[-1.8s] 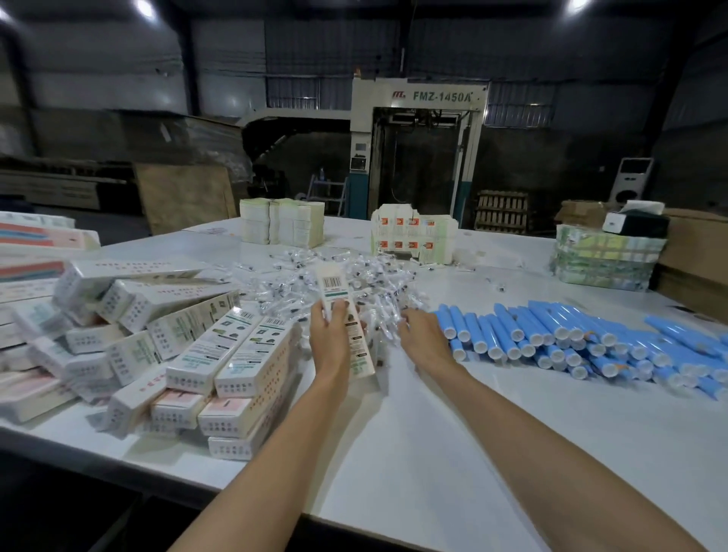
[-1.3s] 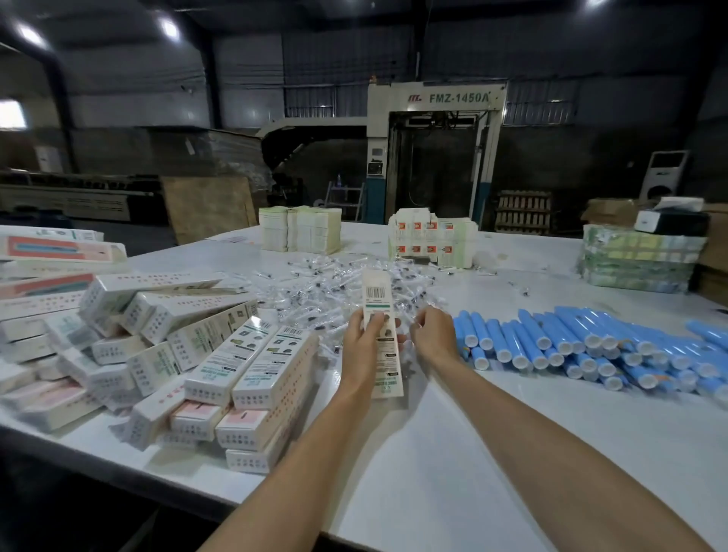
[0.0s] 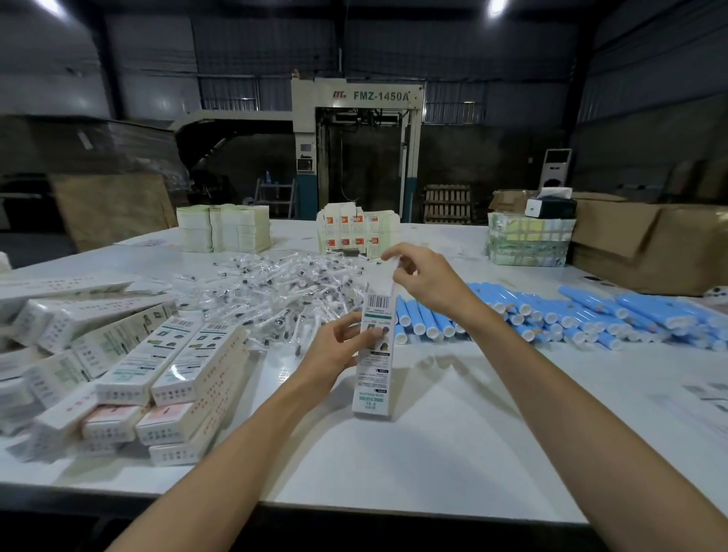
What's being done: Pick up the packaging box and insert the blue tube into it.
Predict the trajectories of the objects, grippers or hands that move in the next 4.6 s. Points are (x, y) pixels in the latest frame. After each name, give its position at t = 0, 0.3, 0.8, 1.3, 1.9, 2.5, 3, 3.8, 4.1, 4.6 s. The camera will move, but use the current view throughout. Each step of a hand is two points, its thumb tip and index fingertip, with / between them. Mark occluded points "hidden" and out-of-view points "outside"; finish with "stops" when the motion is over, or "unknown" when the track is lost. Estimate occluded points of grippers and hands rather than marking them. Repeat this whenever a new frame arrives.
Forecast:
white printed packaging box: (375, 351) (378, 352) (382, 357) (381, 359) (395, 346) (392, 361) (394, 368) (392, 371) (392, 371) (394, 378)
left hand: (381, 329)/(382, 316) (382, 331)/(386, 318) (387, 332)/(387, 321) (389, 334)/(376, 311) (402, 324)/(389, 290) (400, 337)/(394, 305) (404, 341)/(395, 311) (404, 345)/(391, 299) (403, 345)/(393, 301) (406, 352)/(401, 310)
right hand: (398, 268)/(382, 255) (387, 261)/(379, 266) (376, 281)/(388, 275) (379, 295)/(378, 305) (405, 310)/(403, 290) (417, 300)/(416, 306) (417, 304)/(406, 304) (410, 309)/(405, 312) (410, 309)/(395, 310) (407, 311)/(400, 315)

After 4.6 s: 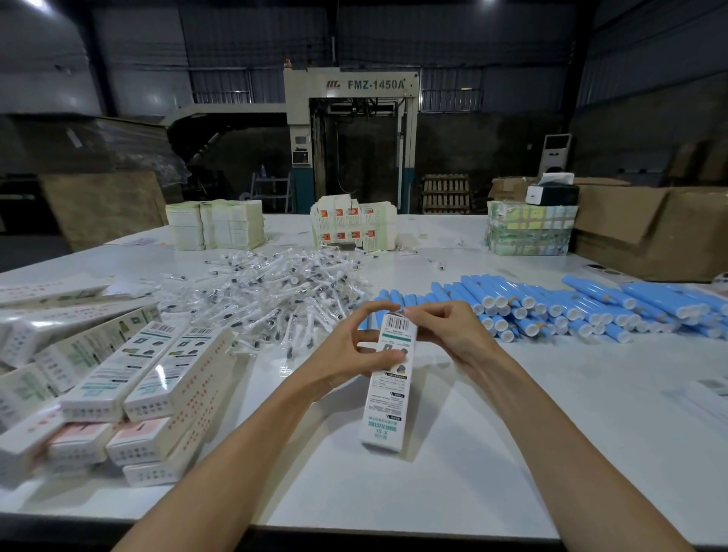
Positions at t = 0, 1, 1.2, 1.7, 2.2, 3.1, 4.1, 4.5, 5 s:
white printed packaging box: (390, 381) (393, 381) (385, 378) (391, 368) (388, 349) outside (706, 410) stops
left hand: (401, 354)/(395, 308) (407, 342)/(399, 306) (400, 335)/(394, 310) (395, 327)/(381, 306) (388, 330)/(371, 319) (392, 358)/(412, 349) (378, 349)/(393, 343) (297, 326)/(280, 309) (236, 357)/(198, 329)
right hand: (403, 310)/(395, 314) (403, 313)/(402, 321) (406, 314)/(398, 318) (397, 311)/(396, 297) (386, 359)/(388, 328) outside (409, 310)/(414, 329) (383, 332)/(389, 354) (386, 336)/(387, 353)

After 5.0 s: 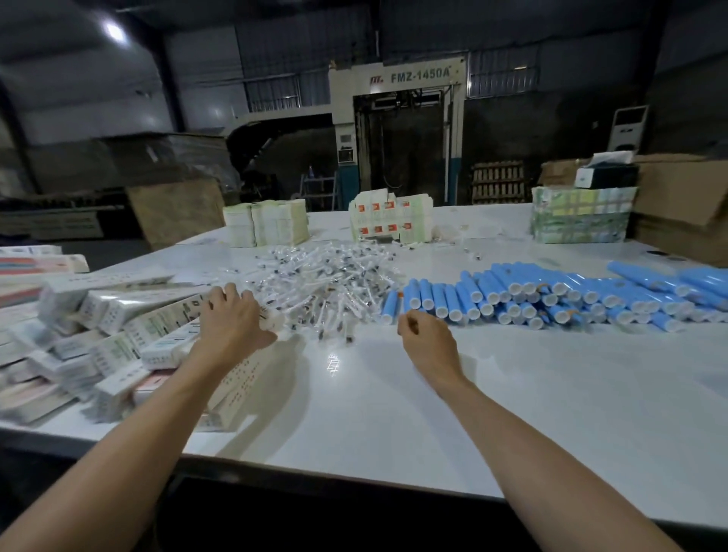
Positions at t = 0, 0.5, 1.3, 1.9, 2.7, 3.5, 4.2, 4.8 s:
white printed packaging box: (225, 338) (331, 330) (343, 327) (385, 334) (371, 335) (329, 321) (318, 306) (378, 332)
blue tube: hidden hidden (434, 296) (436, 264) (416, 239) (335, 267) hidden hidden
left hand: (273, 335)/(242, 310) (369, 294)/(357, 306) (350, 293)/(354, 294) (397, 304)/(398, 300) (397, 302)/(394, 288) (336, 287)/(336, 287) (314, 287)/(331, 283) (387, 303)/(386, 290)
right hand: (406, 319)/(408, 336) (405, 318)/(405, 336) (442, 318)/(437, 306) (436, 285)/(447, 273) (401, 245)/(408, 259) (398, 282)/(390, 274) (359, 331)/(350, 317) (419, 204)/(432, 180)

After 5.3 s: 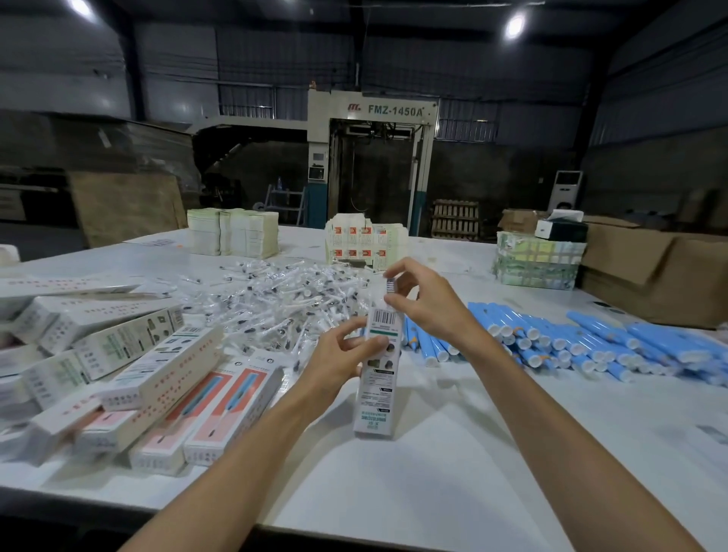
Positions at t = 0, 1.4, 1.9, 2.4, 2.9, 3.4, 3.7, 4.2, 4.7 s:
white printed packaging box: (379, 370) (424, 364) (399, 369) (407, 383) (411, 379) (396, 379) (402, 380) (399, 381) (383, 345)
left hand: (384, 337)/(383, 320) (402, 331)/(386, 293) (395, 339)/(391, 311) (405, 348)/(402, 320) (410, 350)/(398, 316) (410, 352)/(397, 323) (410, 355)/(397, 310) (404, 349)/(393, 320) (384, 343)/(354, 334)
right hand: (386, 295)/(387, 279) (406, 325)/(410, 298) (413, 320)/(407, 320) (422, 322)/(420, 320) (424, 312)/(421, 321) (419, 321)/(411, 321) (419, 325)/(412, 327) (408, 330)/(402, 323) (373, 354)/(385, 326)

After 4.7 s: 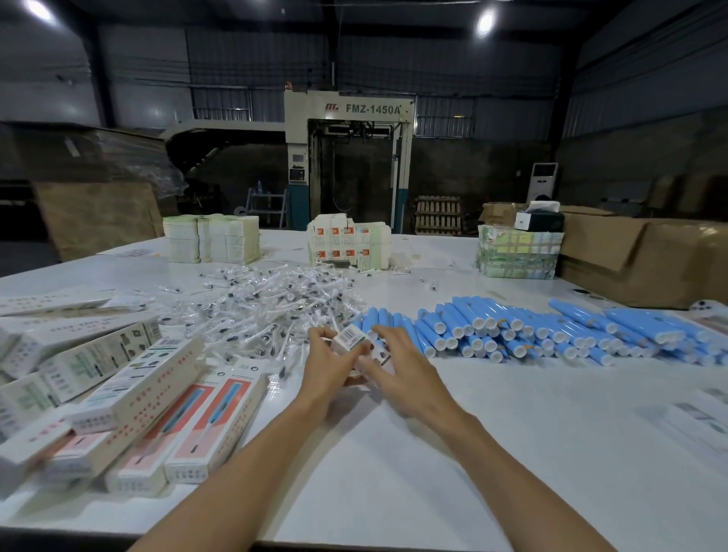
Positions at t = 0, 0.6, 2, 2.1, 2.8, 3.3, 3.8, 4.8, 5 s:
white printed packaging box: (364, 347) (465, 338) (703, 428) stops
white and pink packaging box: (218, 421) (218, 421) (218, 421) (218, 421) (218, 421) (230, 416) (298, 360) (349, 364) (358, 365)
left hand: (369, 344)/(339, 337) (380, 350)/(370, 330) (386, 368)/(396, 364) (387, 366)/(393, 363) (315, 357)/(308, 344) (264, 396)/(225, 392) (295, 318)/(304, 340) (349, 337)/(357, 342) (359, 342)/(364, 339)
right hand: (358, 355)/(370, 326) (460, 347)/(464, 317) (592, 327)/(598, 350) (527, 320)/(536, 345) (375, 348)/(379, 373) (377, 351)/(383, 377) (375, 352)/(377, 377) (419, 359)/(415, 347) (428, 348)/(422, 354)

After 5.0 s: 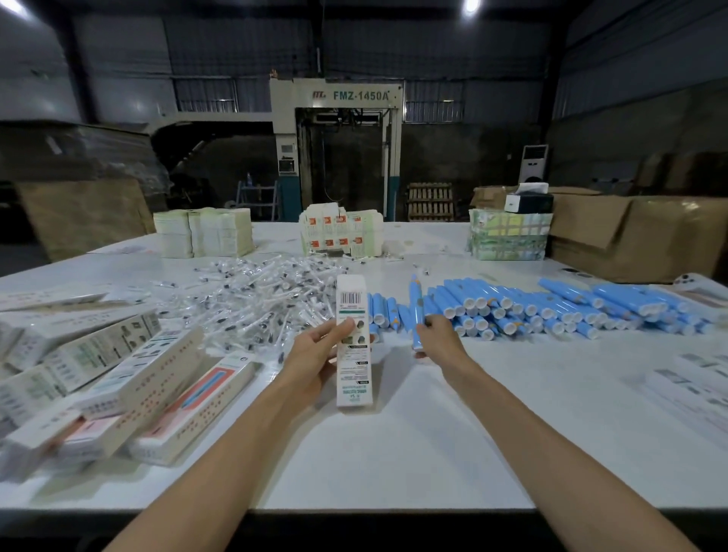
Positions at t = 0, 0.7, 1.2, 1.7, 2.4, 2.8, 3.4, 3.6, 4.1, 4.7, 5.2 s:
white and pink packaging box: (354, 344) (360, 352) (361, 357) (301, 334) (296, 334) (304, 332) (349, 343) (354, 346) (353, 349) (351, 344) (363, 348)
blue tube: (416, 312) (388, 249) (381, 278) hidden hidden hidden hidden hidden hidden hidden hidden
clear-wrapped white brush head: hidden hidden hidden hidden hidden hidden (409, 289) (403, 246) (357, 268) hidden hidden
left hand: (354, 324)/(359, 322) (366, 330)/(371, 320) (369, 331)/(376, 324) (297, 313)/(306, 314) (295, 315)/(301, 315) (304, 313)/(312, 316) (355, 323)/(354, 319) (363, 327)/(358, 316) (361, 328)/(359, 314) (357, 323)/(357, 314) (364, 323)/(342, 281)
right hand: (422, 329)/(416, 335) (377, 262)/(380, 254) (373, 286)/(383, 270) (359, 321)/(351, 316) (317, 326)/(320, 337) (331, 310)/(328, 328) (406, 293)/(416, 272) (400, 248)/(413, 226) (359, 275)/(358, 253) (373, 296)/(378, 276) (366, 309)/(364, 286)

